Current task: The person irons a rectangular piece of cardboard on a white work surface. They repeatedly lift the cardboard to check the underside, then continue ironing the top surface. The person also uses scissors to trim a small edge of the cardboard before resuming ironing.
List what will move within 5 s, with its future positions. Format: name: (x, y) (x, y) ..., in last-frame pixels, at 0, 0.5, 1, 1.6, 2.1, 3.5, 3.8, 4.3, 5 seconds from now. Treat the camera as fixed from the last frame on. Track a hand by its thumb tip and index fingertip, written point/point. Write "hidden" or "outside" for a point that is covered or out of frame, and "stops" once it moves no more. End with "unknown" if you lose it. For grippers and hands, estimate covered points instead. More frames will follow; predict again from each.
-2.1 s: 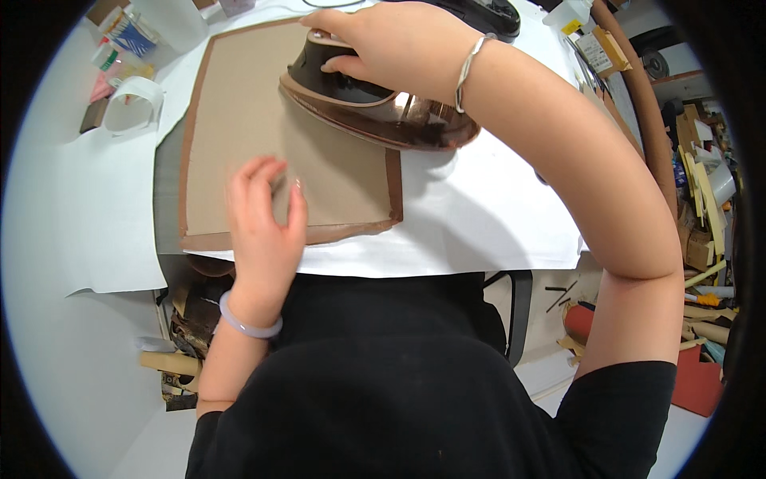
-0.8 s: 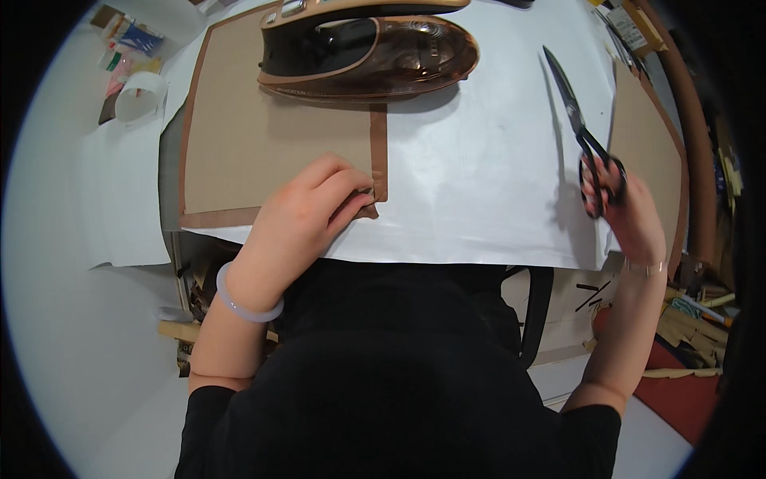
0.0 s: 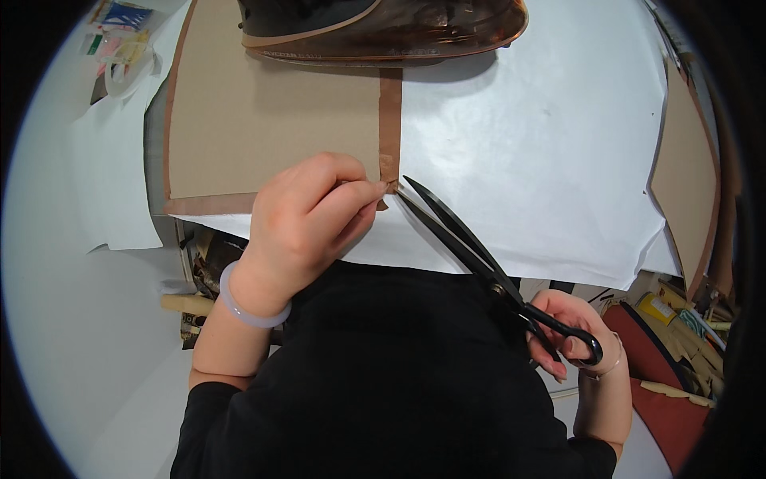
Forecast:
black and copper cordless iron: (381, 22) (381, 22) (381, 22) (381, 22) (381, 22) (459, 47) (454, 127) (405, 84) outside
cardboard panel with brown covering: (281, 102) (283, 106) (287, 114) (279, 84) stops
large black scissors: (500, 285) (480, 256) (478, 262) (484, 263) (675, 121) (657, 100) stops
small brown triangular scrap: hidden hidden hidden (386, 187) (512, 264) stops
left hand: (370, 199)/(375, 188) (362, 200)/(372, 193) (378, 207)/(379, 196) (370, 211)/(371, 198) (458, 261)/(488, 220) (299, 190)/(280, 144) (282, 191)/(282, 144) (281, 188)/(282, 143) (289, 197)/(287, 147)
right hand: (568, 347)/(534, 332) (555, 324)/(518, 318) (565, 313)/(512, 322) (557, 332)/(520, 318) (663, 147)/(673, 162) (472, 6)/outside (471, 88)/(512, 52) (401, 30)/(453, 1) unknown

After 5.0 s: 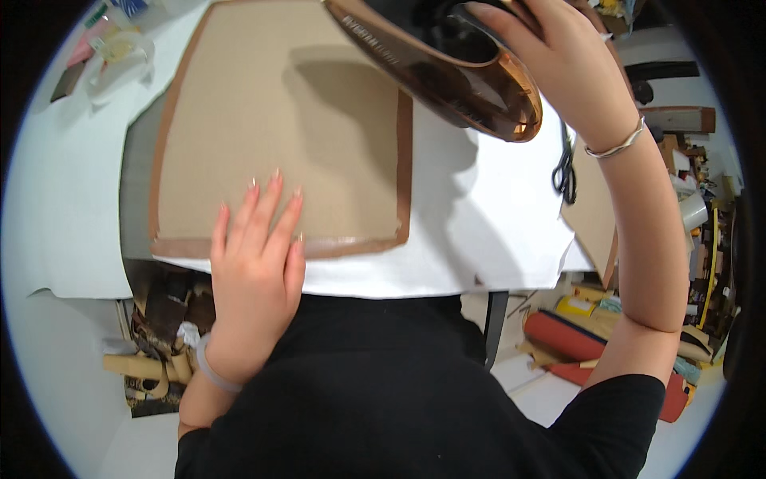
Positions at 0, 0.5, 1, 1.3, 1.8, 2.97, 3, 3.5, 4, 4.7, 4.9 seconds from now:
black and copper cordless iron: (449, 57) outside outside stops
cardboard panel with brown covering: (285, 132) (285, 132) (285, 132) (285, 132) (285, 132) (305, 132) (312, 139) (325, 146) (326, 123) stops
left hand: (291, 245)/(294, 196) (298, 249)/(293, 205) (296, 248)/(290, 206) (297, 246)/(289, 204) (281, 238)/(279, 194) (307, 255)/(308, 214) (317, 265)/(319, 225) (320, 234)/(303, 169) (281, 176)/(278, 118) (293, 178)/(287, 117) (297, 178)/(292, 120)
right hand: (479, 8)/(509, 10) outside outside (481, 161)/(484, 117) (452, 309)/(445, 299) (404, 298)/(392, 277) (409, 307)/(394, 285) (472, 180)/(461, 140) (399, 190)/(407, 146) outside outside

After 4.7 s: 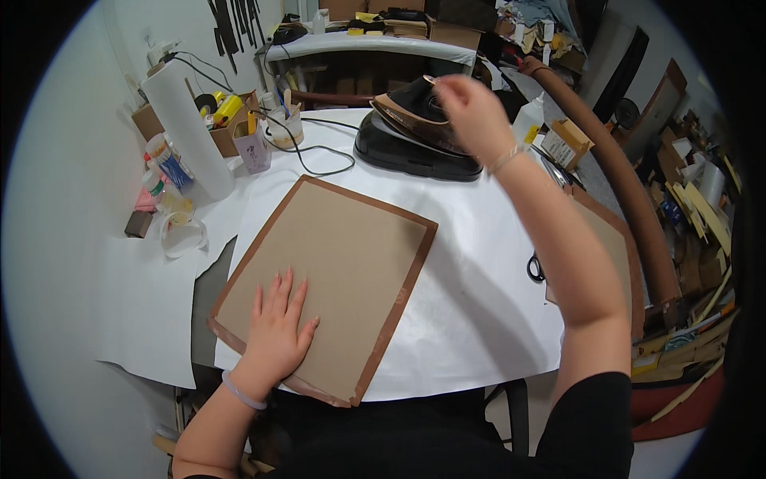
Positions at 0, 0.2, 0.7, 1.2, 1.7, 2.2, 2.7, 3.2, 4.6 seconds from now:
black and copper cordless iron: (425, 116) (425, 116) (425, 116) (425, 116) (425, 116) (425, 116) (425, 117) (465, 184) (434, 276)
right hand: (435, 91)/(437, 89) (446, 77)/(465, 75) (439, 86)/(446, 93) (438, 87)/(445, 92) (437, 88)/(444, 91) (437, 87)/(443, 91) (427, 100)/(444, 98) (471, 153)/(486, 137) (433, 243)/(443, 219)

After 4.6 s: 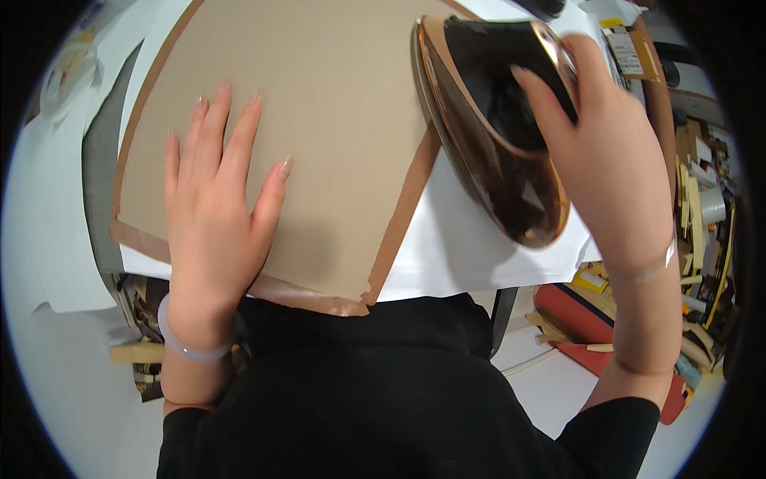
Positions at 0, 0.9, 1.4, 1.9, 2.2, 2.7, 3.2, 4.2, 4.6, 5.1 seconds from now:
black and copper cordless iron: (497, 122) (669, 125) (692, 264) (696, 286) (692, 284) (653, 259) (638, 238) (662, 193) (716, 218) (692, 211)
cardboard panel with brown covering: (287, 138) (281, 131) (262, 186) hidden hidden hidden hidden hidden hidden hidden
left hand: (272, 164)/(260, 99) (401, 250)/(388, 181) (280, 296)/(274, 245) unknown

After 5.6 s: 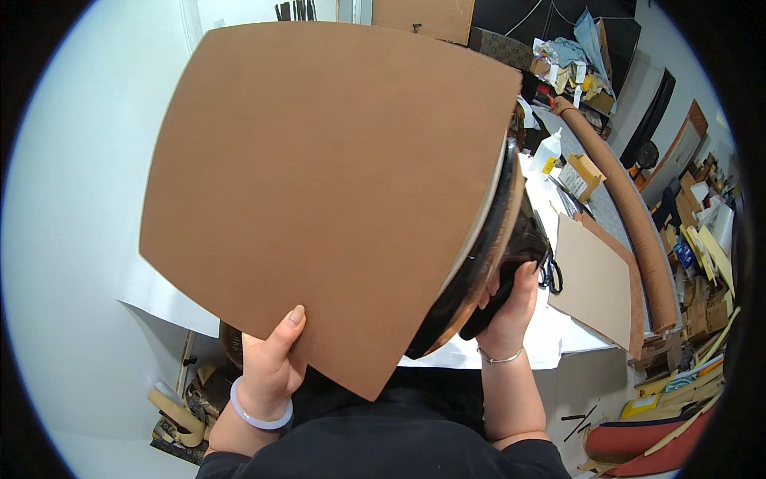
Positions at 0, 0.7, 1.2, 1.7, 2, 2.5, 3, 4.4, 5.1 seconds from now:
black and copper cordless iron: (491, 251) (516, 217) (440, 215) (404, 263) (459, 214) (494, 192) (516, 195) (442, 202) (538, 206)
cardboard panel with brown covering: (323, 186) (232, 168) (224, 159) (221, 158) (210, 157) (232, 172) (251, 187) (200, 179) (259, 210)
left hand: (292, 313)/(287, 270) (305, 317)/(296, 287) (303, 313)/(301, 292) (268, 320)/(243, 272) (257, 358)/(234, 306) (238, 337)/(222, 291) (241, 320)/(233, 282) (269, 383)/(242, 328) (229, 322)/(223, 282)
right hand: (532, 260)/(509, 248) (560, 246)/(581, 215) (489, 234)/(514, 190) (448, 317)/(489, 256) (500, 246)/(546, 203) (547, 212)/(573, 182) (579, 218)/(594, 188) (504, 197)/(511, 174) (607, 229)/(580, 232)

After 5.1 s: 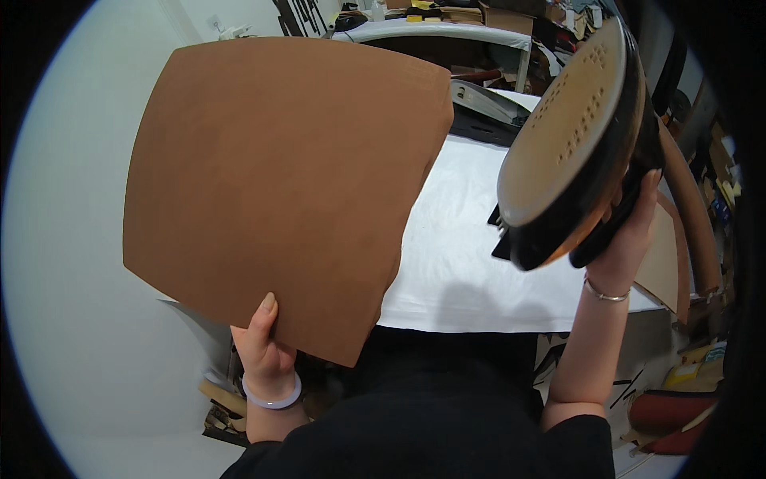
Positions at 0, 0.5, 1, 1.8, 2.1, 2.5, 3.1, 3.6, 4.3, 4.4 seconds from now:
black and copper cordless iron: (577, 150) (552, 177) (569, 178) (555, 181) (547, 188) (562, 199) (537, 196) (526, 206) (565, 195) (563, 196)
cardboard panel with brown covering: (281, 186) (277, 162) (306, 162) (338, 171) (363, 181) (422, 211) (316, 172) (327, 163) (381, 189) (358, 180)
left hand: (263, 304)/(254, 264) (307, 300)/(288, 263) (312, 307)/(298, 261) (318, 312)/(307, 264) (323, 308)/(321, 267) (356, 308)/(365, 276) (295, 282)/(298, 246) (316, 265)/(307, 229) (306, 270)/(327, 239) (293, 265)/(312, 234)
right hand: (652, 173)/(624, 177) (630, 195)/(589, 201) (644, 205)/(602, 212) (615, 201)/(581, 208) (607, 199)/(572, 208) (603, 200)/(567, 209) (602, 211)/(562, 182) (600, 215)/(555, 204) (620, 210)/(588, 178) (620, 211)/(588, 179)

